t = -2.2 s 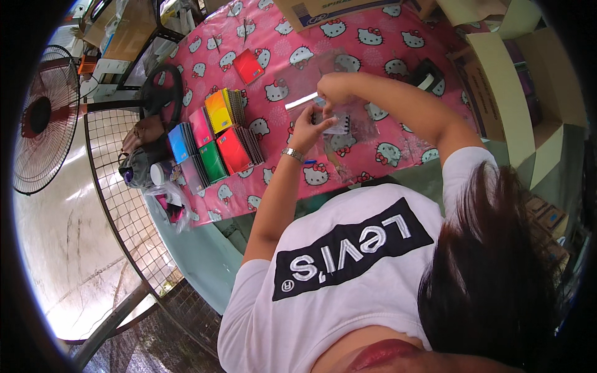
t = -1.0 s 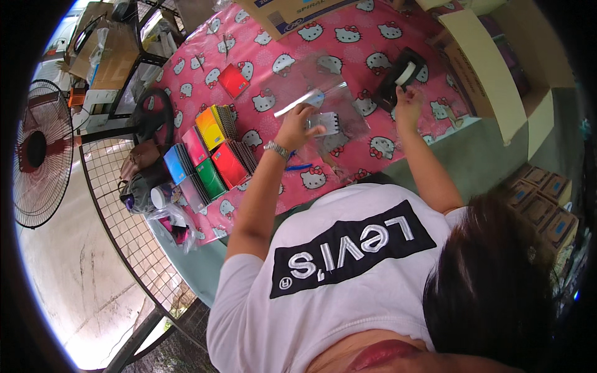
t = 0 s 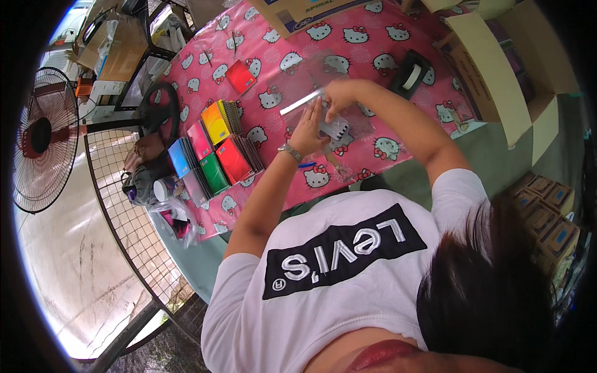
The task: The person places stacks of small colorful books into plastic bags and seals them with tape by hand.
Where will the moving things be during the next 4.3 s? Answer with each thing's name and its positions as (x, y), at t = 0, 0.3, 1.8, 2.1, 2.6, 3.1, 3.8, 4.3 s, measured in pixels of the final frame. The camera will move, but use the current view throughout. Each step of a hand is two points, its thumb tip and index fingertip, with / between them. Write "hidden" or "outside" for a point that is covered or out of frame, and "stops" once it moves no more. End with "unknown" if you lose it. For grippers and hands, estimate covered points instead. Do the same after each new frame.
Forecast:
stack of small colorful spiral notebooks with blue cover: hidden hidden hidden hidden (189, 151) (183, 152) (234, 180) (237, 183)
left hand: (328, 136)/(320, 98) (327, 121)/(317, 96) (171, 170)/(170, 167) (187, 161)/(181, 157) (185, 163)/(182, 158) (181, 158)/(180, 153) (228, 186)/(229, 179) (233, 190)/(230, 184)
right hand: (328, 121)/(341, 108) (340, 121)/(341, 110) (251, 72)/(248, 65) (205, 127)/(211, 116) (182, 141)/(188, 125) (178, 151)/(185, 135) (230, 106)/(240, 95) (230, 112)/(239, 101)

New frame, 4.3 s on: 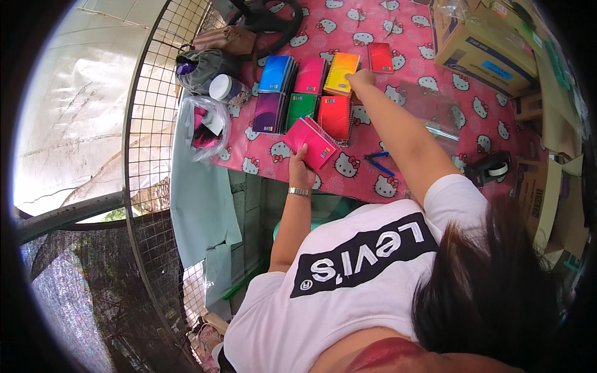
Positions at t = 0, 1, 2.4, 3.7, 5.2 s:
stack of small colorful spiral notebooks with blue cover: (311, 143) (301, 153) (294, 178) (423, 147) (423, 142)
left hand: (304, 146)/(301, 138) (300, 155)/(301, 149) (283, 179)/(292, 174) (415, 161)/(419, 131) (409, 156)/(414, 132)
right hand: (343, 78)/(355, 76) (339, 119)/(353, 104) (271, 118)/(285, 95) (421, 159)/(437, 136) (430, 158)/(437, 134)

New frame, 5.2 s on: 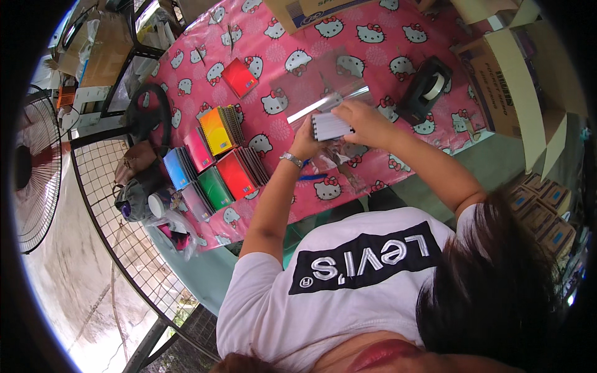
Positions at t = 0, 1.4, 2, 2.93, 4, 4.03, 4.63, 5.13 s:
stack of small colorful spiral notebooks with blue cover: (331, 125) (327, 106) (327, 106) (327, 106) (330, 107) (328, 108) (330, 100) (335, 99)
clear plastic wrapping sheet: (325, 93) (325, 93) (331, 118) (327, 112) (325, 100) (323, 101) (333, 99) (338, 99)
left hand: (332, 142)/(321, 115) (298, 174)/(294, 167) (316, 165)/(301, 145) (294, 133)/(292, 129) (342, 133)/(339, 114) (339, 131)/(335, 112) (323, 116)/(320, 102) (327, 112)/(324, 109)
right hand: (347, 137)/(337, 109) (327, 157)/(330, 155) (329, 151)/(328, 146) (355, 118)/(353, 112) (321, 72)/(321, 72) (323, 76)/(322, 75) (338, 106)/(336, 102) (323, 138)/(330, 109)

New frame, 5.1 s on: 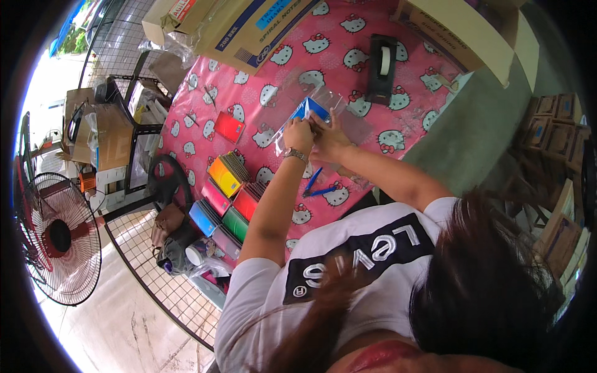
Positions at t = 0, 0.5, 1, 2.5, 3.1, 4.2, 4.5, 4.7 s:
stack of small colorful spiral notebooks with blue cover: (310, 115) (306, 119) (302, 120) (314, 123) (320, 129) (324, 123) (319, 129) (317, 130)
clear plastic wrapping sheet: (310, 113) (308, 118) (303, 120) (313, 123) (319, 126) (325, 122) (321, 128) (319, 128)
left hand: (308, 128)/(305, 127) (313, 134)/(302, 123) (312, 134)/(305, 122) (282, 112)/(292, 117) (308, 129)/(312, 118) (315, 133)/(308, 129) (310, 135)/(305, 123) (312, 132)/(309, 123)
right hand: (312, 151)/(307, 125) (381, 71)/(389, 60) (383, 81)/(382, 82) (333, 113)/(327, 126) (323, 123)/(314, 111) (383, 56)/(384, 58) (386, 78)/(387, 78) (343, 95)/(344, 95)

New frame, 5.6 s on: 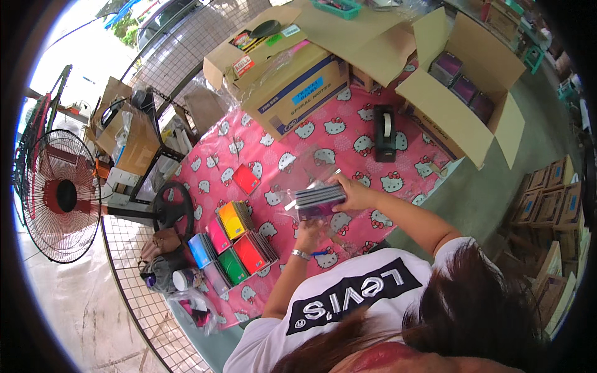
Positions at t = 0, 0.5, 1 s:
stack of small colorful spiral notebooks with blue cover: (320, 200) (336, 202) (334, 205)
clear plastic wrapping sheet: (318, 200) (336, 201) (334, 203)
left hand: (325, 221)/(321, 211) (322, 198)/(318, 195) (326, 203)/(330, 193)
right hand: (335, 210)/(329, 183) (340, 196)/(344, 182) (339, 201)/(332, 189)

